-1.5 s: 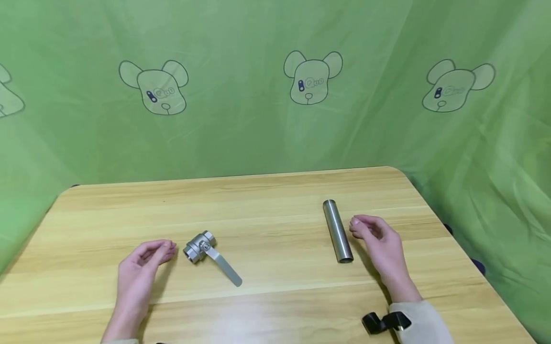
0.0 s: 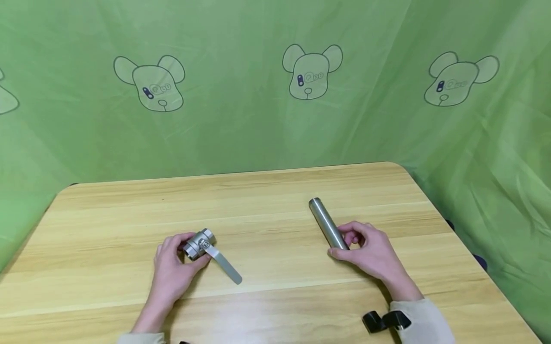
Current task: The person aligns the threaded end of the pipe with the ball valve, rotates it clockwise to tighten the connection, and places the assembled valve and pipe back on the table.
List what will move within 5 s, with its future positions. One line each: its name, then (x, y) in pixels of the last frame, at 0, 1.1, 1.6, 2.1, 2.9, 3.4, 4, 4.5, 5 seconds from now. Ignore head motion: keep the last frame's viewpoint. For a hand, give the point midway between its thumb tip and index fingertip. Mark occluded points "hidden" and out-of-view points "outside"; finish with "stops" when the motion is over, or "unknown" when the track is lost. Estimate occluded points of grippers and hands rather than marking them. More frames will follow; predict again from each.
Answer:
steel ball valve with lever handle: (201, 246) (203, 242) (226, 247) (234, 253) (228, 247) (225, 246) stops
threaded steel pipe: (329, 226) (311, 233) (300, 234) (288, 243) (284, 238) (279, 241) stops
left hand: (218, 245) (215, 240) (240, 244) (250, 250) (242, 245) (237, 243) stops
right hand: (345, 240) (340, 233) (334, 231) (322, 231) (320, 227) (317, 234) (313, 237) stops

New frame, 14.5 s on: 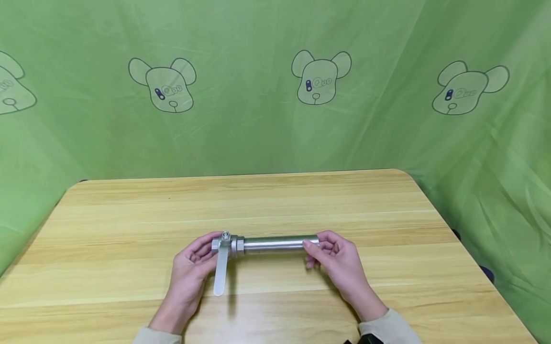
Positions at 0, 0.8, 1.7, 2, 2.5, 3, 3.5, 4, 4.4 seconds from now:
left hand: (240, 243) (239, 244) (237, 241) (235, 238) (233, 235) stops

